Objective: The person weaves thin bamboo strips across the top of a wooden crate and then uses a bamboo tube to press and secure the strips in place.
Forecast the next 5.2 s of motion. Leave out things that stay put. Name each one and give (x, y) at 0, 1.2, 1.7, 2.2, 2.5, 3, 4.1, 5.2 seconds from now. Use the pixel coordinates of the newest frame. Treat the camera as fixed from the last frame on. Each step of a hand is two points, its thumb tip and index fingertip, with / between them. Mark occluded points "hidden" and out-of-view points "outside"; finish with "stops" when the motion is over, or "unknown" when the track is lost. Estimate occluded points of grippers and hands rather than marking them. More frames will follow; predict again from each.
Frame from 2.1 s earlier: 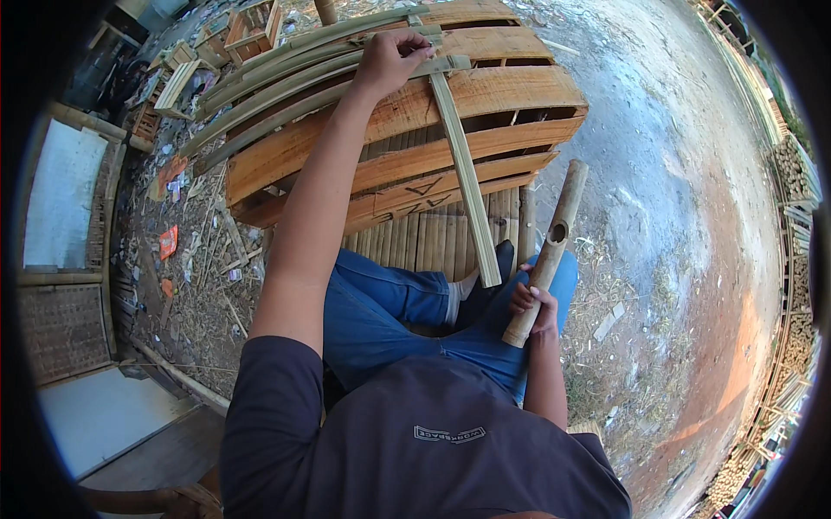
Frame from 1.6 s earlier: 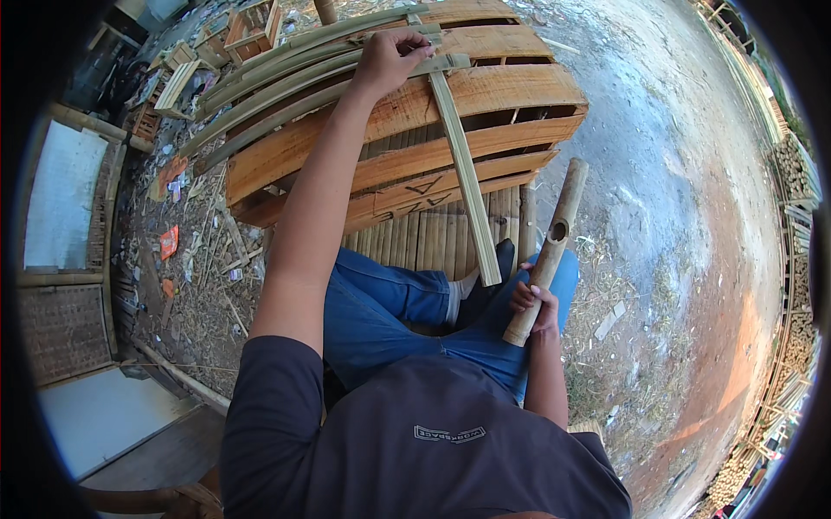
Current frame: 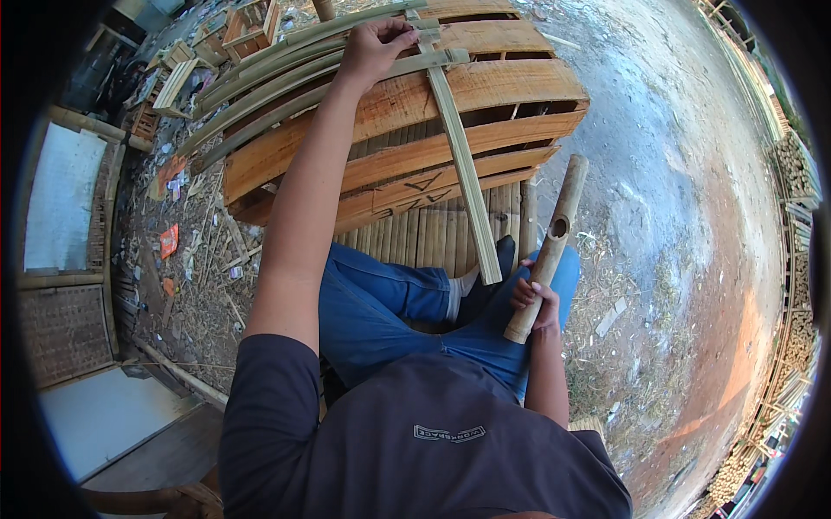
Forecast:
bamboo tube with a side hole: hidden (554, 245) (554, 244) (627, 104) (509, 2) (483, 22) stops

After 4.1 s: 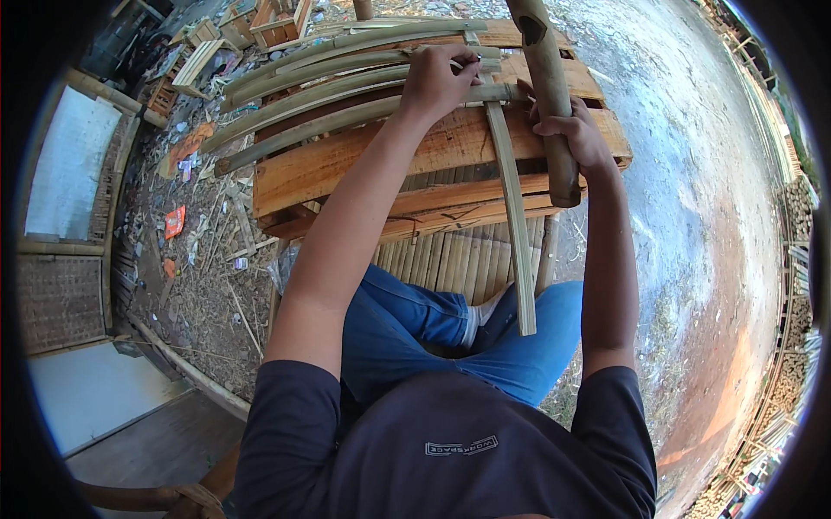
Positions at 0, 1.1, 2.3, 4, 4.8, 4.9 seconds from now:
bamboo tube with a side hole: (545, 67) (546, 64) (546, 67) (541, 82) stops
small metal nail: (457, 66) (463, 71) (495, 70) (489, 72) stops
left hand: (479, 63)/(476, 63) (480, 69)/(476, 69) (495, 78)/(489, 72) stops
right hand: (541, 127)/(523, 95) (542, 129)/(530, 111) (541, 132)/(529, 109) (530, 127)/(527, 116) stops

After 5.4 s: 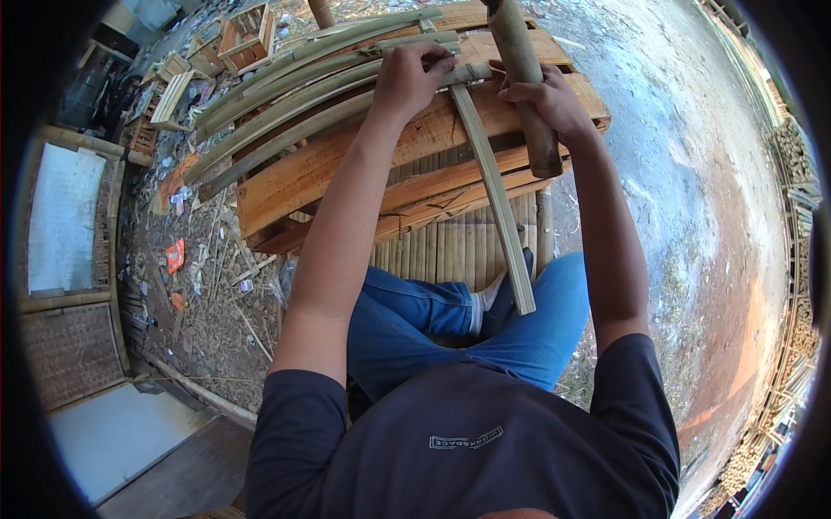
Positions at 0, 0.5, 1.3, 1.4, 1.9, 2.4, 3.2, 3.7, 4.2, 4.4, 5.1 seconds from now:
bamboo tube with a side hole: (518, 58) (522, 69) (567, 85) (531, 89) (520, 73) (504, 81) (502, 86) (533, 52) (494, 81) (518, 56) (506, 57)
right hand: (503, 97)/(497, 84) (541, 133)/(556, 89) (557, 159)/(574, 114) (551, 161)/(566, 114) (532, 136)/(543, 89) (528, 132)/(533, 70) (525, 125)/(529, 67) (529, 105)/(535, 42) (512, 118)/(514, 63) (512, 101)/(529, 45) (454, 50)/(493, 53)

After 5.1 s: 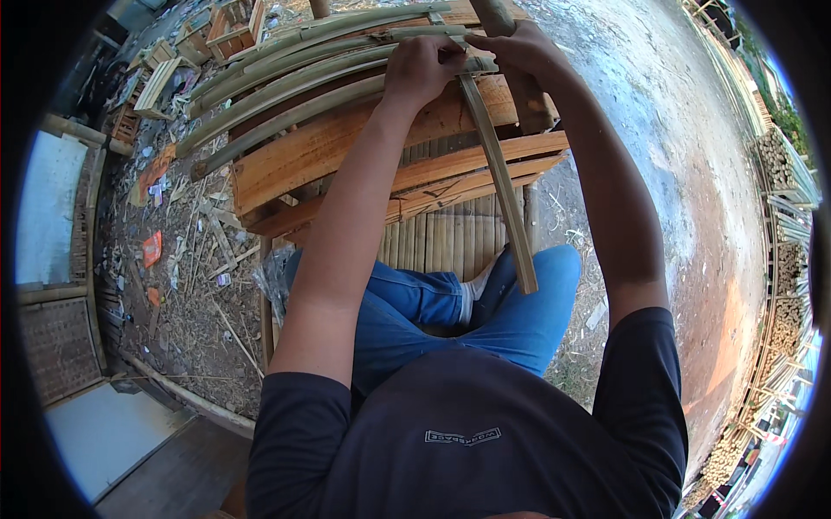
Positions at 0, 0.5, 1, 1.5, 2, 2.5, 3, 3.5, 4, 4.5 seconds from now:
bamboo tube with a side hole: (512, 54) (509, 60) (506, 60) (517, 51) (535, 61) (522, 71) (532, 95) (543, 116) (552, 128) (581, 123)
right hand: (464, 43)/(498, 50) (466, 46)/(490, 52) (470, 47)/(486, 51) (478, 44)/(502, 36) (517, 100)/(541, 81) (518, 120)/(544, 77) (544, 151)/(560, 91) (559, 175)/(569, 110) (568, 186)/(576, 120) (575, 181)/(597, 123)

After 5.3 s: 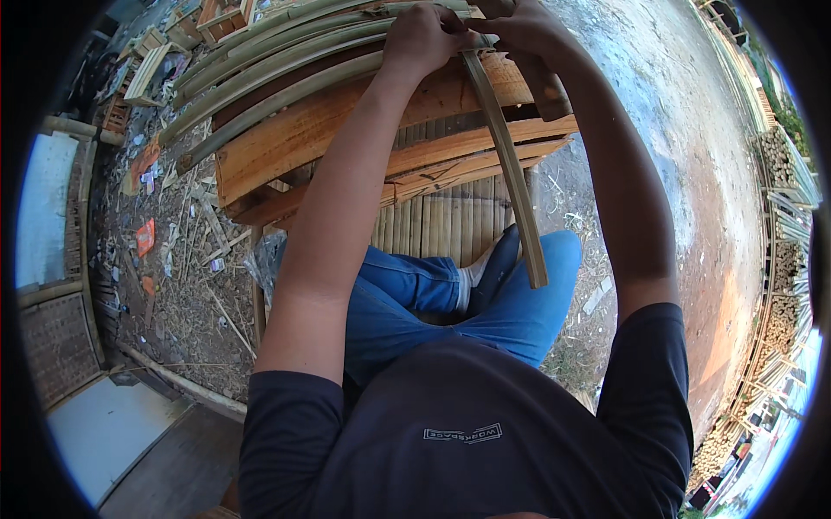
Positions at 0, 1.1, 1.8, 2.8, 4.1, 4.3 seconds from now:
bamboo tube with a side hole: (526, 45) (523, 52) (518, 52) (515, 34) (583, 114) (593, 110)
left hand: (478, 36)/(450, 37) (452, 20)/(455, 17) (467, 36)/(462, 29) (470, 33)/(461, 29) (474, 37)/(465, 33) (472, 37)/(463, 36)
right hand: (461, 22)/(499, 26) (475, 19)/(481, 26) (473, 20)/(482, 29) (485, 37)/(500, 35) (591, 176)/(613, 107) (588, 181)/(604, 110)

